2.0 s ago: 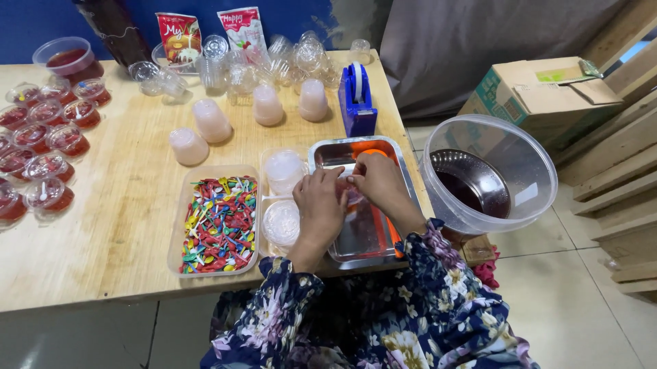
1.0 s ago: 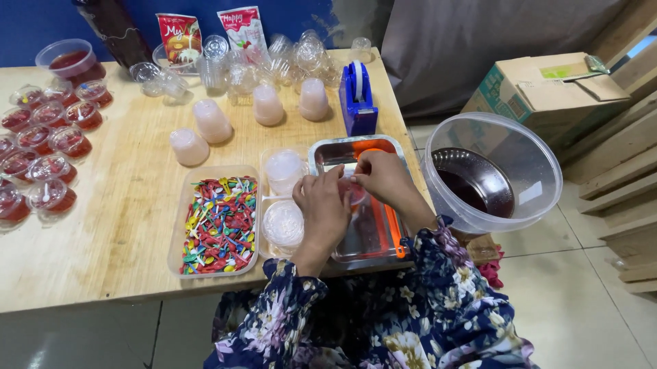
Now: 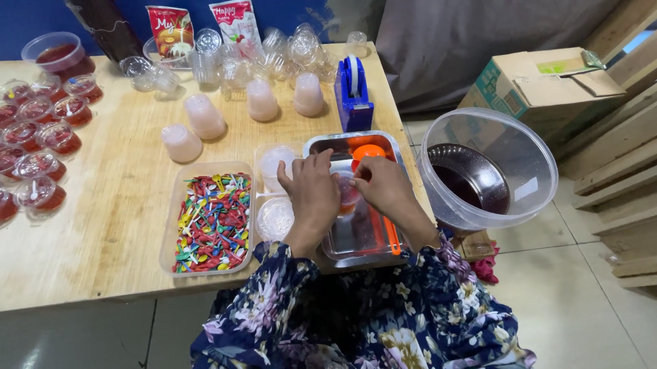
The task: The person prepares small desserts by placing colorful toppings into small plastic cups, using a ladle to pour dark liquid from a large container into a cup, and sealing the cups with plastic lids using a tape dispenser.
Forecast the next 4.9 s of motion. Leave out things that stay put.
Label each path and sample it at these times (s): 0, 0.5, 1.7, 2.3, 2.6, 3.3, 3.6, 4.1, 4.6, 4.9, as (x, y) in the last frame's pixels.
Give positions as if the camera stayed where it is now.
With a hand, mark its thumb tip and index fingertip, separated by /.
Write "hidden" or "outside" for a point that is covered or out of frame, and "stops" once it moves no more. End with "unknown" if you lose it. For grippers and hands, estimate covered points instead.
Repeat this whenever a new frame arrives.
tiny plastic dessert spoon: hidden hidden hidden hidden hidden hidden hidden hidden (199, 225) (267, 199)
left hand: (333, 175)/(330, 152) (340, 191)/(336, 179) (335, 189)/(332, 174) (344, 191)/(332, 169) (342, 191)/(332, 167) (255, 217)/(250, 200) (185, 243)/(185, 221) (190, 246)/(180, 215) (199, 239)/(187, 215) (268, 215)/(265, 201)
right hand: (352, 181)/(356, 181) (352, 179)/(356, 179) (356, 183)/(359, 183) (351, 180)/(355, 179) (351, 183)/(355, 180) (277, 202)/(281, 198) (218, 233)/(215, 230) (201, 234)/(198, 235) (204, 227)/(204, 220) (273, 198)/(272, 187)

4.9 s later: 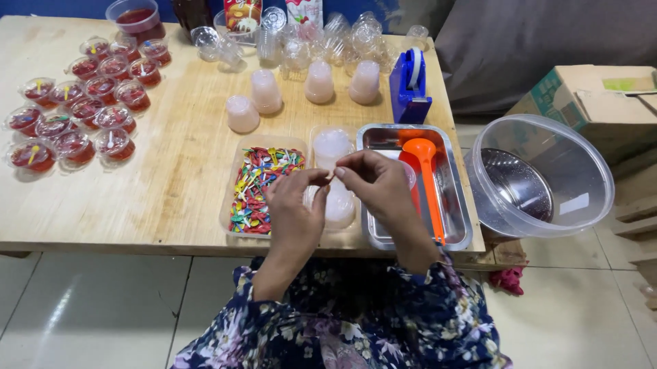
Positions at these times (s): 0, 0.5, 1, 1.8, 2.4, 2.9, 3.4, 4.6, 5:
tiny plastic dessert spoon: (332, 173) (399, 166) (394, 166) hidden hidden hidden hidden hidden hidden
strip of clear tape: hidden hidden hidden hidden (410, 86) (412, 91) (412, 97) (420, 119) (400, 142)
left hand: (329, 188)/(330, 174) (388, 180)/(395, 169) (383, 177)/(391, 170) (407, 90)/(409, 89) (401, 87)/(407, 92) (410, 94)/(411, 97) (410, 101)/(413, 102) (410, 122)/(415, 124) (395, 147)/(398, 149)
right hand: (338, 172)/(336, 163) (403, 166)/(400, 161) (404, 167)/(400, 163) (425, 92)/(424, 91) (413, 84)/(415, 90) (410, 97)/(414, 101) (410, 102)/(411, 103) (425, 124)/(421, 122) (405, 142)/(406, 136)

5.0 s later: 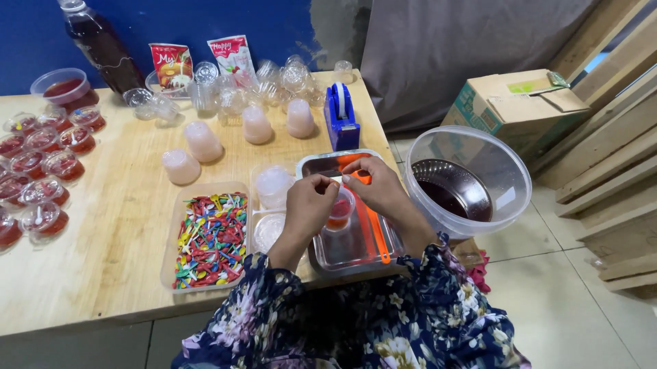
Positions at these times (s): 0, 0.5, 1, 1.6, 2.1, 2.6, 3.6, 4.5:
strip of clear tape: (339, 180) (335, 193) (330, 198) (332, 200) (334, 197) hidden hidden hidden
left hand: (333, 187)/(338, 188) (332, 199)/(334, 198) (324, 206)/(326, 199) (327, 212)/(333, 209) (320, 209)/(325, 197) (319, 214)/(328, 200) (323, 220)/(333, 208) (320, 219)/(330, 199)
right hand: (343, 179)/(344, 172) (342, 192)/(341, 189) (336, 198)/(337, 196) (335, 198)/(337, 196) (343, 190)/(342, 186) (339, 207)/(342, 203) (338, 191)/(339, 189) (341, 196)/(343, 195)

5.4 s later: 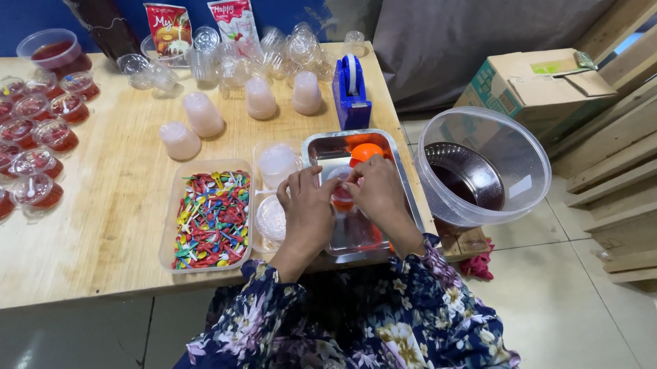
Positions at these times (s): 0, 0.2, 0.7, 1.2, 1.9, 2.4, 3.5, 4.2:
right hand: (348, 186)/(351, 186) (349, 190)/(352, 190) (345, 181)/(349, 179) (342, 178)/(345, 180) (343, 177)/(346, 179) (343, 177)/(346, 177) (344, 173)/(344, 175) (350, 185)/(356, 183)

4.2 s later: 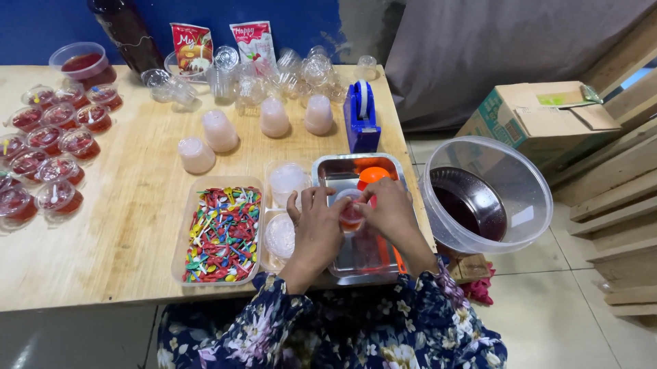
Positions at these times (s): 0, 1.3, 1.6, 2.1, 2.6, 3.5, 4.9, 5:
lidded plastic cup of red dessert: (350, 210) (359, 209) (348, 171) (263, 146) (252, 139) (231, 116) (237, 117) (237, 117)
empty clear plastic cup: hidden hidden hidden hidden hidden hidden (205, 74) (239, 95)
left hand: (334, 222)/(346, 204) (342, 204)/(342, 190) (325, 173)/(327, 150) (244, 132)/(239, 129) (229, 125)/(229, 122) (216, 125)/(211, 109) (197, 78)/(188, 72) (240, 105)/(211, 88)
right hand: (357, 207)/(363, 206) (362, 194)/(359, 190) (352, 152)/(349, 147) (254, 134)/(259, 133) (250, 127)/(253, 127) (245, 131)/(243, 122) (238, 103)/(230, 79) (271, 124)/(261, 104)

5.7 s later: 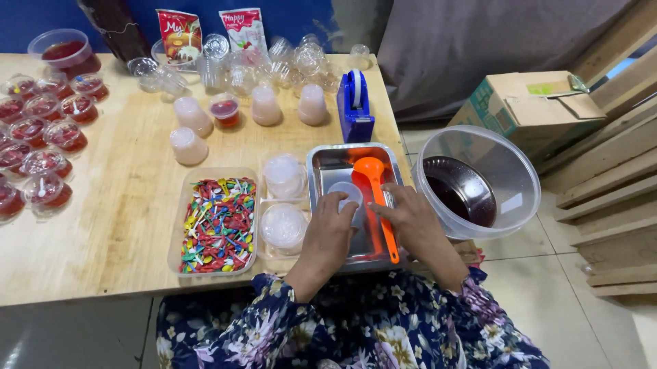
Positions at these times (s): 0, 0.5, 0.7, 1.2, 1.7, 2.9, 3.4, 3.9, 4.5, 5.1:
orange plastic ladle: (380, 202) (469, 169) (478, 167) (459, 184) (461, 177) (463, 189) (461, 177) (459, 191) (459, 183) (486, 178)
empty clear plastic cup: (345, 199) (352, 200) (357, 200) (360, 203) (361, 196) (348, 170) stops
left hand: (351, 228)/(355, 206) (366, 223)/(348, 183) (366, 216)/(344, 179) (368, 219)/(350, 185) (370, 214)/(353, 176) (361, 184)/(334, 151) stops
right hand: (387, 212)/(373, 206) (468, 172)/(469, 161) (483, 166)/(482, 161) (460, 185)/(457, 179) (467, 178)/(463, 168) (458, 187)/(455, 183) (466, 181)/(465, 171) (461, 187)/(456, 185) (463, 185)/(461, 178) (509, 176)/(502, 174)

